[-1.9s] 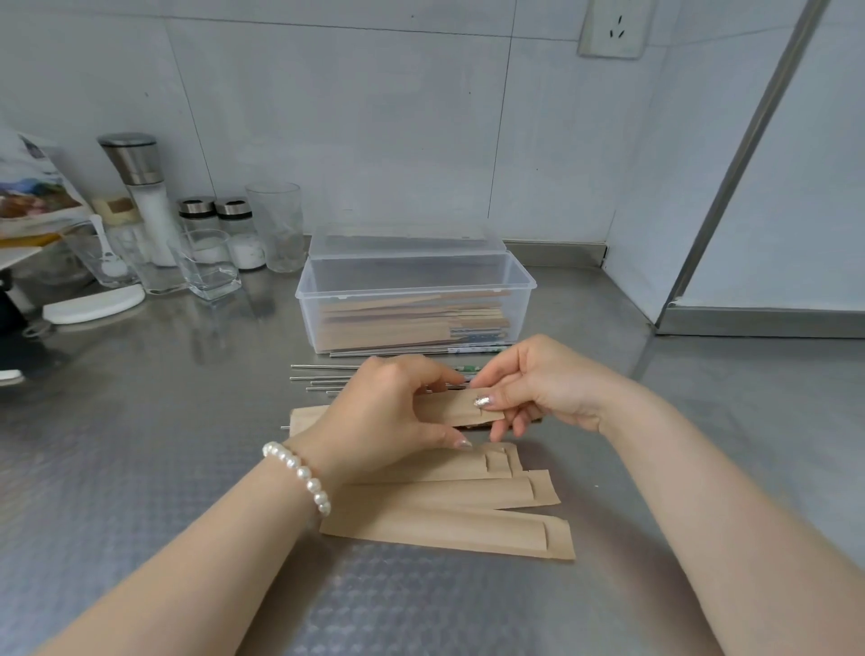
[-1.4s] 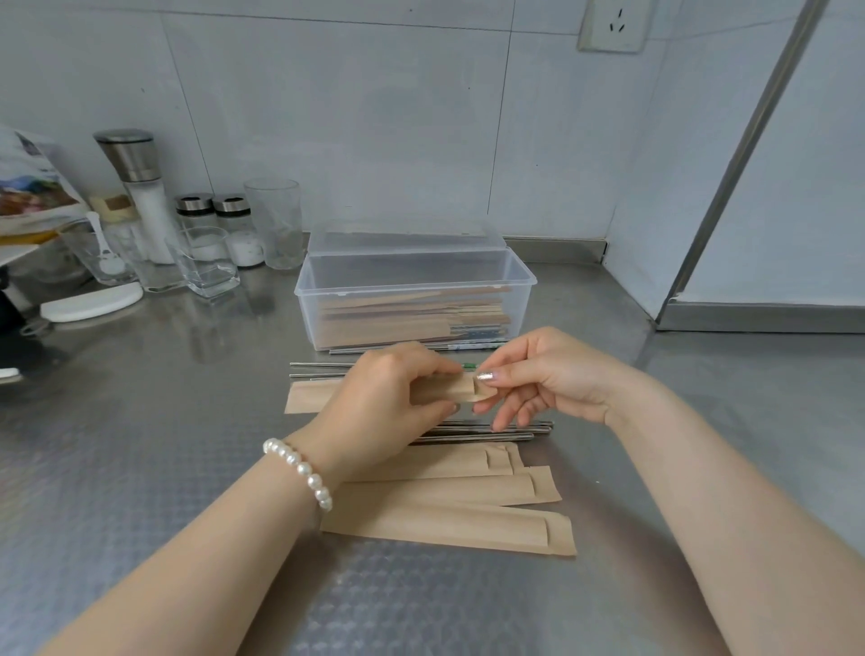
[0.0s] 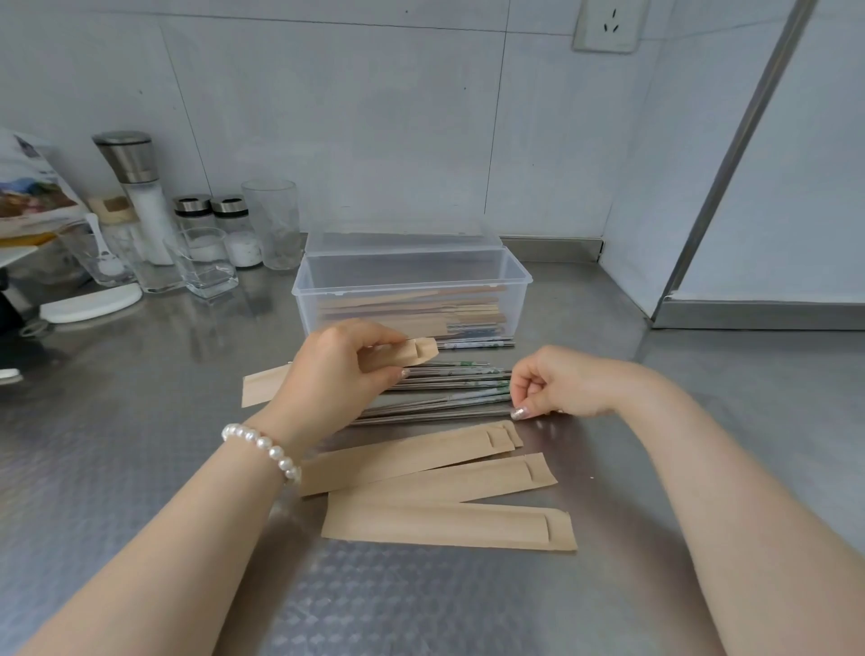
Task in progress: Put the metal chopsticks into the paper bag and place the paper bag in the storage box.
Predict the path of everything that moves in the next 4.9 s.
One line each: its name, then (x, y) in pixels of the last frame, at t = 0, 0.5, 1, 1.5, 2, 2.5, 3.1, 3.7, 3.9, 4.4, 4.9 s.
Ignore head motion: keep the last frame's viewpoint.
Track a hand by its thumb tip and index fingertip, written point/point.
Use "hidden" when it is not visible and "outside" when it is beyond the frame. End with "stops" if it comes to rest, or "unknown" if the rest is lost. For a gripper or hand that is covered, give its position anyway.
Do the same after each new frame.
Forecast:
brown paper sleeve: (362, 363) (354, 358) (379, 383) (380, 380) (378, 373) (378, 372) (352, 357) (360, 363) (364, 368) stops
metal chopstick: (419, 418) (459, 350) (551, 320) (547, 327) (456, 355) (447, 362) (422, 339) (428, 348) (433, 356) (438, 362) (440, 362)
metal chopstick: hidden hidden hidden hidden hidden hidden hidden hidden (428, 374) (502, 314) (526, 323)
left hand: (403, 368)/(407, 336) (395, 361)/(397, 331) (417, 396)/(420, 362) (418, 392)/(422, 358) (418, 384)/(419, 347) (418, 386)/(420, 347) (389, 362)/(390, 333) (396, 375)/(397, 343) (403, 381)/(403, 347) stops
right hand: (512, 414)/(518, 410) (548, 314)/(538, 313) (675, 262)/(654, 283) (659, 260)/(642, 284) (516, 337)/(508, 343) (489, 356)/(477, 355) (493, 362)/(484, 359) (473, 378)/(470, 376) (471, 376)/(469, 371) (604, 270)/(598, 282) (643, 259)/(630, 280)

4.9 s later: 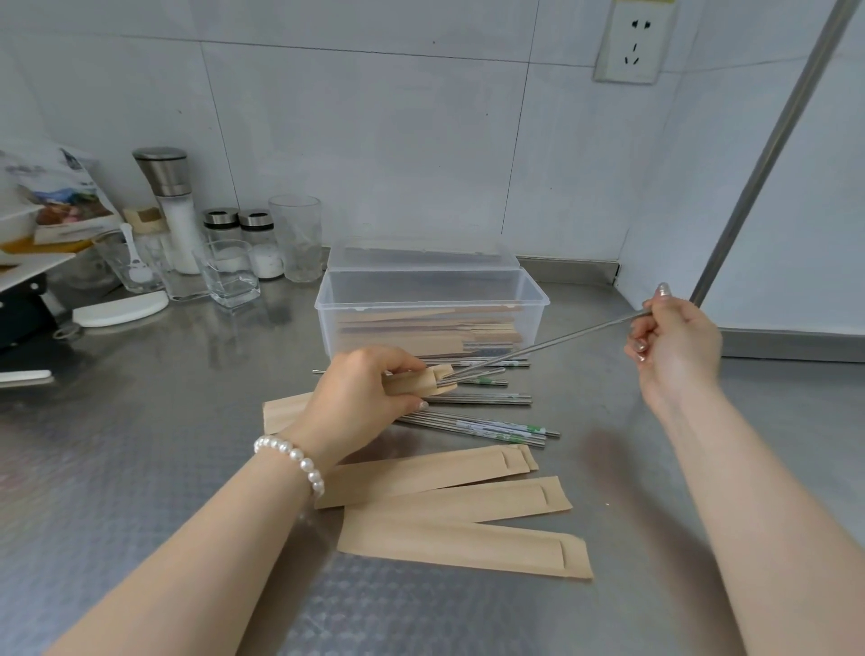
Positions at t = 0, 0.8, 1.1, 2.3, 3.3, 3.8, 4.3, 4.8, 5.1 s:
brown paper sleeve: (387, 387) (391, 390) (395, 393) (408, 297) (408, 318) stops
brown paper sleeve: (422, 473) (422, 473) (422, 473) (422, 473) (422, 473) (422, 473) (439, 471) (430, 462) (427, 420)
metal chopstick: (457, 380) (457, 388) (458, 392) (485, 281) hidden hidden hidden hidden hidden
metal chopstick: (543, 345) (460, 380) (459, 384) (481, 273) hidden hidden hidden hidden hidden
left hand: (424, 401)/(426, 363) (426, 403)/(432, 366) (427, 406)/(434, 370) (387, 346)/(391, 326) (457, 426)/(442, 402) (468, 492)/(463, 443) (471, 470)/(464, 451) (462, 443)/(451, 442) (473, 453)/(472, 396)
right hand: (661, 286)/(648, 306) (498, 364)/(503, 375) (489, 371)/(492, 380) (511, 259)/(517, 266) (552, 258)/(540, 278) (506, 445)/(501, 432) (505, 457)/(505, 450) (499, 453)/(496, 448) (492, 419)/(494, 415)

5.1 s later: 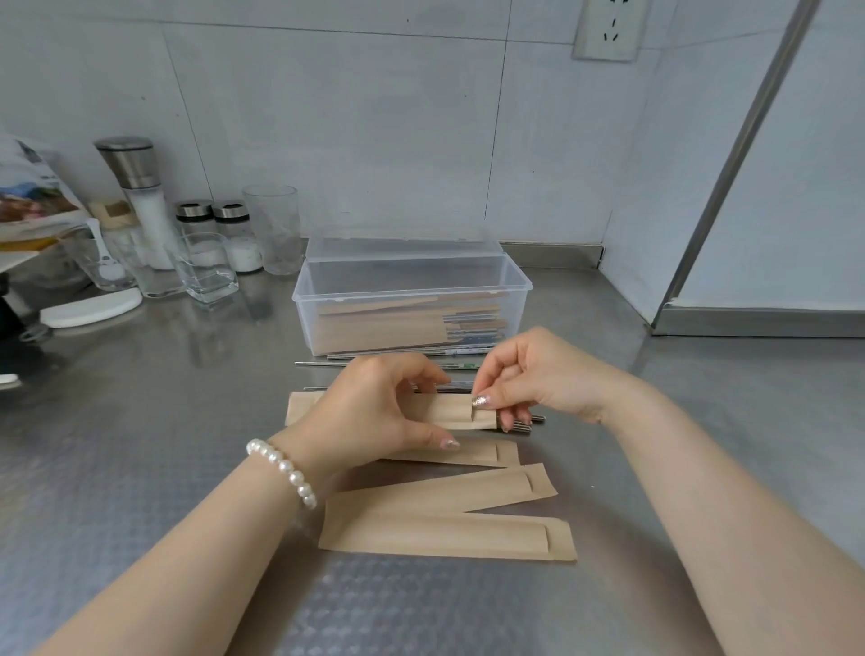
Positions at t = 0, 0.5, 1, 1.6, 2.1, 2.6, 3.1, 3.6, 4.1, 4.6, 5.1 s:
brown paper sleeve: (408, 410) (406, 395) (352, 364) (358, 368) (357, 371) (356, 368) (368, 383) (368, 380) (376, 381) (379, 386) (371, 381)
metal chopstick with green pattern: hidden hidden hidden (430, 405) (427, 404) (455, 367) (526, 333) (462, 354) (444, 373) (445, 382) (436, 377)
left hand: (457, 442)/(455, 384) (460, 410)/(458, 374) (403, 366)/(395, 343) (408, 370)/(400, 350) (401, 374)/(396, 352) (399, 373)/(394, 351) (413, 392)/(406, 364) (417, 388)/(410, 359) (422, 391)/(417, 362) (427, 396)/(421, 367) (416, 392)/(411, 363)
right hand: (476, 407)/(477, 402) (480, 387)/(473, 382) (501, 415)/(509, 401) (527, 366)/(522, 368) (492, 390)/(487, 382) (545, 308)/(548, 315) (637, 278)/(626, 302) (556, 299)/(568, 316) (492, 357)/(506, 365) (481, 372)/(489, 372) (512, 371)/(508, 367)

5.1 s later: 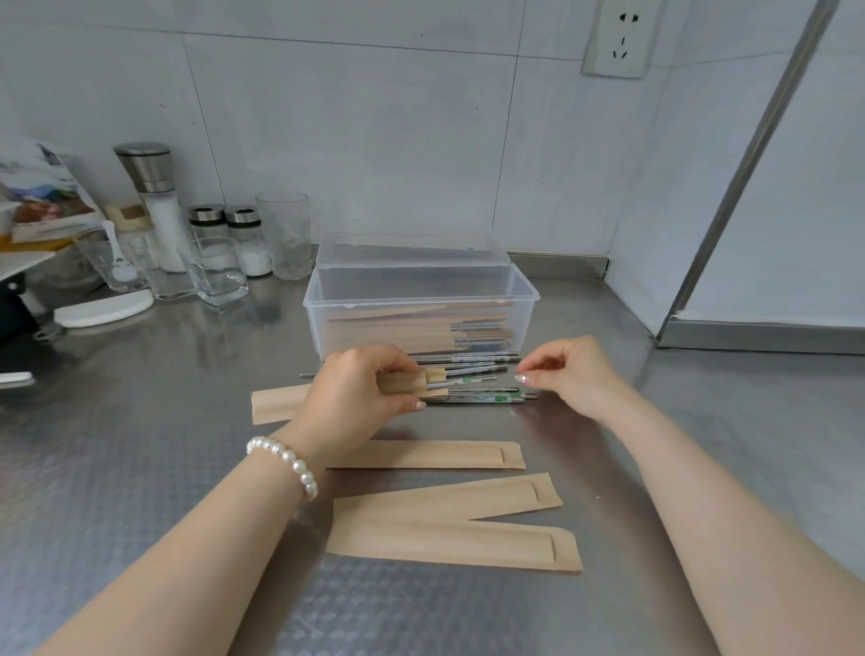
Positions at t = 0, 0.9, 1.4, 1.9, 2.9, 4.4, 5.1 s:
brown paper sleeve: (380, 387) (364, 377) (373, 386) (376, 391) (382, 391) (434, 261) (399, 318)
metal chopstick with green pattern: (445, 384) (429, 368) (438, 382) (441, 386) (448, 385) (517, 246) (460, 309)
metal chopstick with green pattern: hidden (437, 397) (438, 394) (548, 334) (451, 375) (517, 242) (461, 305)
left hand: (423, 399)/(419, 370) (404, 385)/(398, 358) (415, 398)/(409, 367) (421, 404)/(413, 373) (430, 402)/(424, 372) (362, 322)/(371, 318) (371, 337)/(381, 336)
right hand: (518, 380)/(515, 376) (506, 389)/(510, 381) (511, 388)/(515, 385) (657, 288)/(641, 308) (496, 354)/(504, 368) (549, 222)/(552, 237) (482, 269)/(500, 286)

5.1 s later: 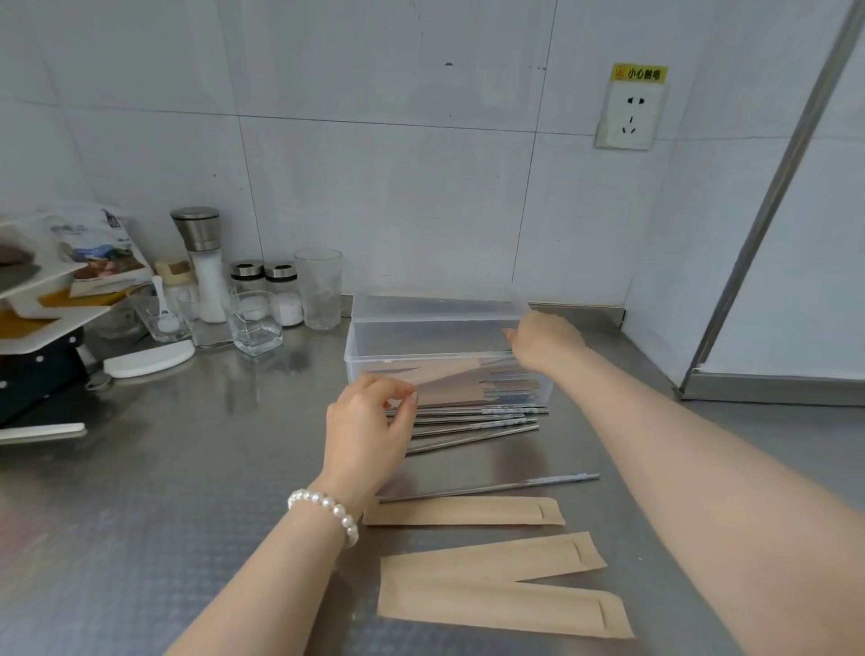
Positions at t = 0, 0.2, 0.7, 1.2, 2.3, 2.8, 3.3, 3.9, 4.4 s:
brown paper sleeve: (464, 511) (464, 511) (464, 511) (477, 507) (462, 461) (422, 443) (429, 453) (432, 456) (428, 448)
metal chopstick with green pattern: (489, 488) (489, 488) (489, 488) (489, 488) (489, 488) (489, 488) (524, 466) (524, 493) (524, 469)
left hand: (411, 393)/(419, 392) (422, 399)/(427, 398) (523, 539)/(512, 495) (509, 521)/(511, 475) (506, 474)/(504, 433) (460, 452)/(457, 420) (468, 462)/(467, 432) (467, 469)/(468, 439) (464, 459)/(463, 429)
right hand: (510, 324)/(526, 340) (526, 307)/(541, 336) (535, 492)/(538, 479) (543, 514)/(540, 495) (518, 447)/(520, 450) (561, 440)/(557, 431) (556, 452)/(558, 449) (583, 490)/(587, 473) (582, 454)/(585, 454)

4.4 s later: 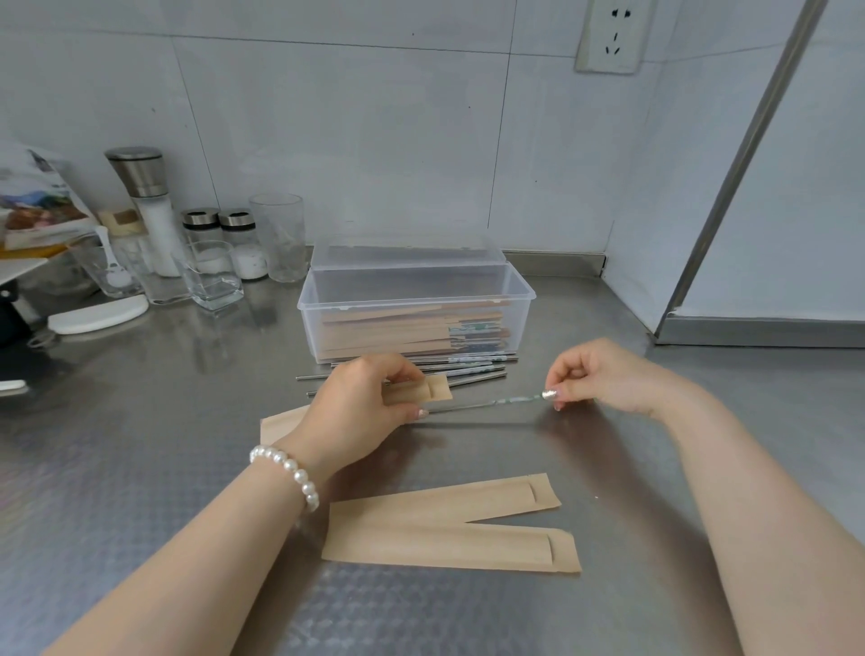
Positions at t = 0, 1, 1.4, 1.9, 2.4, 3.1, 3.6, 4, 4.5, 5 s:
brown paper sleeve: (385, 396) (392, 405) (393, 404) (397, 406) (396, 410) (389, 410) (389, 409) (386, 403) stops
metal chopstick with green pattern: (462, 407) (542, 354) (464, 389) (458, 404) (452, 409) (450, 409) (451, 408) (445, 397) (444, 391) (447, 389)
metal chopstick with green pattern: hidden hidden hidden hidden (433, 376) (424, 383) (420, 380) (531, 336) (527, 344) (457, 376)
left hand: (422, 406)/(422, 376) (437, 420)/(432, 382) (435, 417)/(434, 384) (439, 425)/(439, 389) (433, 426)/(435, 391) (429, 428)/(429, 393) (430, 426)/(430, 393) (427, 419)/(425, 383) (424, 415)/(420, 377) (428, 412)/(426, 375)
right hand: (547, 399)/(549, 398) (643, 289)/(633, 311) (527, 355)/(526, 366) (492, 392)/(486, 395) (501, 365)/(494, 357) (494, 385)/(493, 376) (501, 376)/(507, 376) (626, 294)/(621, 310) (630, 292)/(624, 310) (523, 352)/(527, 355)

